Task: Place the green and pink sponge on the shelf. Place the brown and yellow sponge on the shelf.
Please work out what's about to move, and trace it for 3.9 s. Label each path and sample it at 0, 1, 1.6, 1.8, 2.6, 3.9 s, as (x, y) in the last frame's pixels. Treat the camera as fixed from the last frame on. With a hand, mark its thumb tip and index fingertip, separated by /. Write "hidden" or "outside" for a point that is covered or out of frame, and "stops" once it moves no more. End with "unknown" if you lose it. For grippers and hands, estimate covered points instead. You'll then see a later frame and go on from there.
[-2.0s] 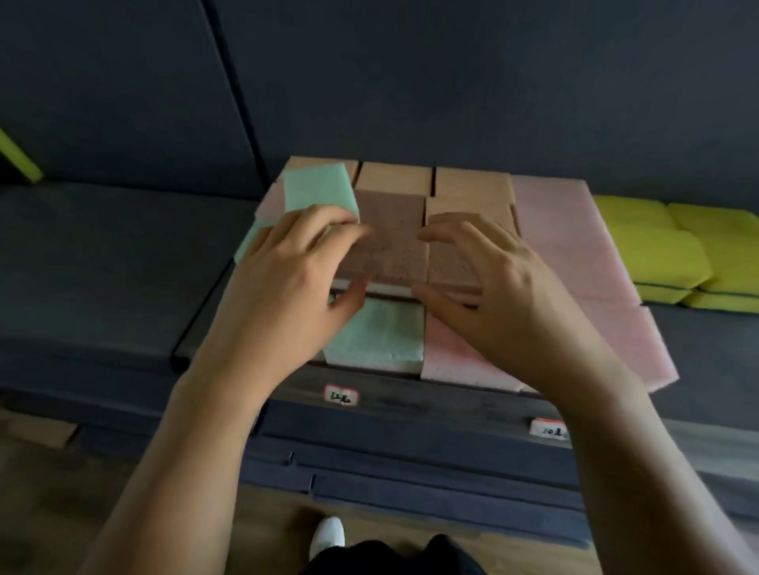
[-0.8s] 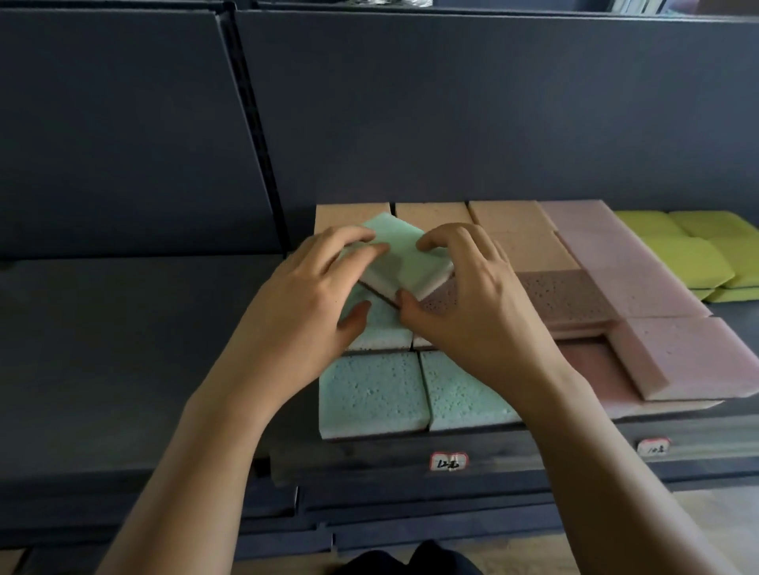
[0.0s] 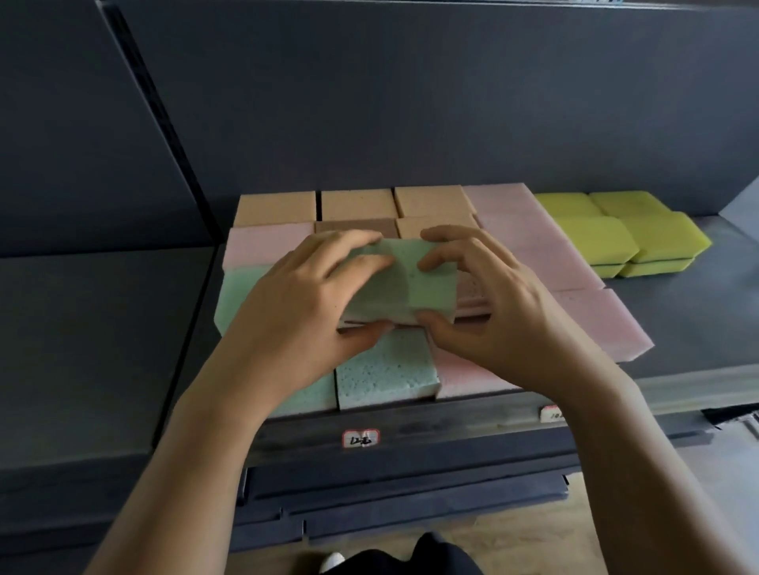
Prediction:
mint green sponge: (401, 282) (505, 347) (508, 335) (503, 334) (490, 334) (490, 334)
left hand: (387, 321)/(383, 256) (506, 391)/(481, 318) (506, 368)/(493, 312) (494, 381)/(496, 317) (470, 380)/(449, 319) outside
right hand: (419, 316)/(427, 266) (565, 375)/(552, 300) (554, 367)/(545, 302) (552, 369)/(542, 303) (522, 350)/(513, 293) outside

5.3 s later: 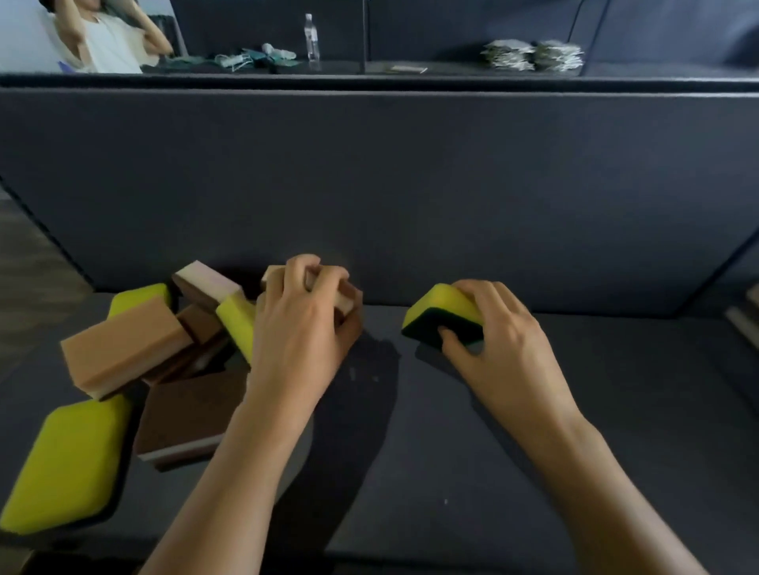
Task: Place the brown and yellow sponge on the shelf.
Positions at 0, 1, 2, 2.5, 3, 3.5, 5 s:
brown layered sponge: (326, 296) outside outside stops
yellow sponge with green scourer: (442, 315) outside outside outside outside outside outside
left hand: (349, 318)/(338, 281) outside outside outside unknown
right hand: (444, 329)/(450, 290) outside outside outside unknown

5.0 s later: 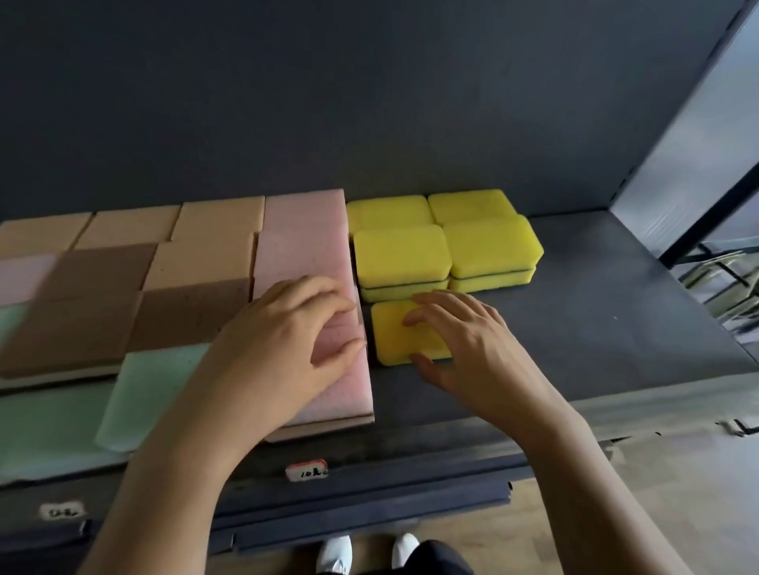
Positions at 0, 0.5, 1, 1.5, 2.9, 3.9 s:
yellow sponge with green scourer: (409, 332) (397, 317) (406, 322) stops
left hand: (361, 350)/(356, 309) (361, 349)/(358, 309) (344, 340)/(339, 303) outside outside outside
right hand: (414, 364)/(409, 324) (404, 348)/(395, 311) (403, 320)/(390, 287) (67, 442)/(37, 388) outside outside

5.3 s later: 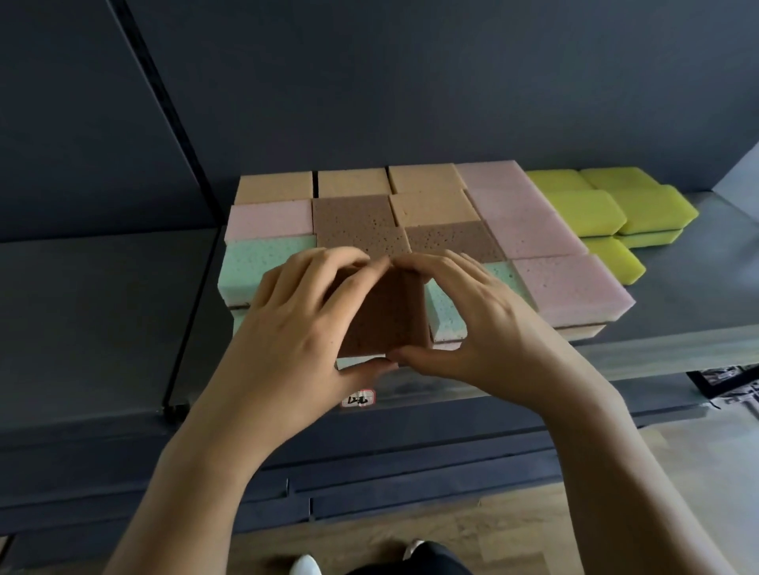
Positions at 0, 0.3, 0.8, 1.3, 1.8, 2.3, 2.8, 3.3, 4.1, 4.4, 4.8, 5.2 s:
brown layered sponge: (379, 313) (384, 312) (395, 305) (398, 308) (374, 306) stops
brown layered sponge: outside outside outside outside outside outside outside outside outside outside outside (62, 348)
yellow sponge with green scourer: outside outside outside outside outside outside outside outside outside outside outside (137, 335)
left hand: (396, 359)/(377, 262) (391, 353)/(380, 269) (401, 343)/(390, 269) (391, 341)/(389, 281) (382, 348)/(365, 279) outside outside outside outside outside outside (39, 395)/(93, 307)
right hand: (391, 352)/(395, 260) (426, 349)/(427, 252) (443, 340)/(438, 275) (441, 342)/(437, 278) (413, 323)/(413, 265) outside outside outside outside outside outside (89, 365)/(117, 315)

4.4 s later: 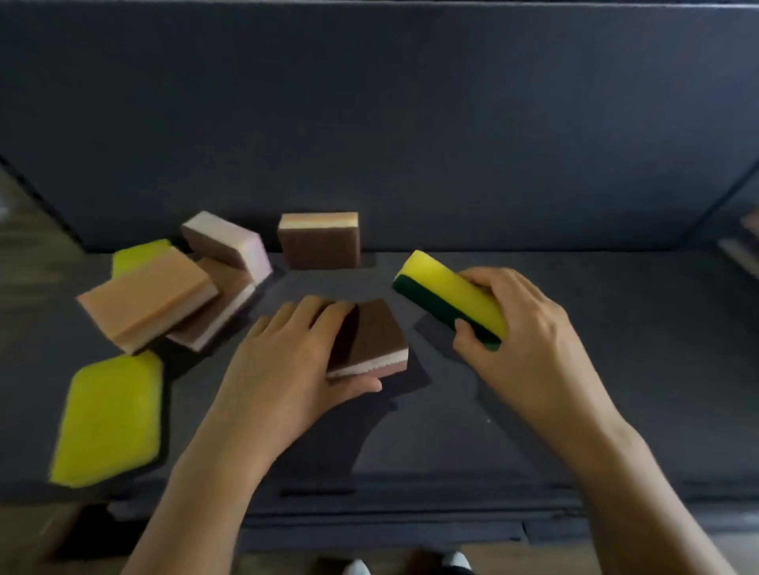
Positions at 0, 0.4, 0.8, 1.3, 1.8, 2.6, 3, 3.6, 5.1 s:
brown layered sponge: (362, 340) (646, 368) outside outside outside stops
yellow sponge with green scourer: (451, 299) (754, 364) outside outside outside outside outside outside outside
left hand: (383, 384)/(355, 307) (679, 421)/(626, 327) outside outside outside outside outside outside outside
right hand: (458, 323)/(454, 280) outside outside outside outside outside outside outside outside

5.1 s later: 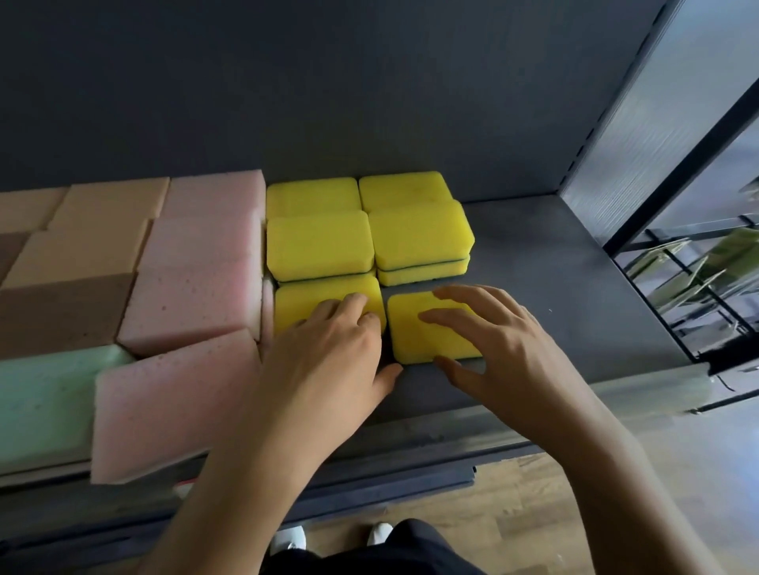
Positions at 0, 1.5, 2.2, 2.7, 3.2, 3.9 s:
yellow sponge with green scourer: (434, 326) (425, 303) (425, 303) (425, 303) (425, 303) hidden
pink sponge: (176, 403) (176, 403) (193, 389) (207, 378) (191, 375) (191, 375)
left hand: (408, 352)/(379, 319) (394, 354)/(370, 301) (146, 462)/(148, 356) (161, 467)/(160, 371) (76, 475)/(62, 385) outside
right hand: (435, 364)/(424, 315) (409, 334)/(403, 283) (213, 435)/(209, 347) (218, 432)/(208, 349) (131, 443)/(129, 348) outside

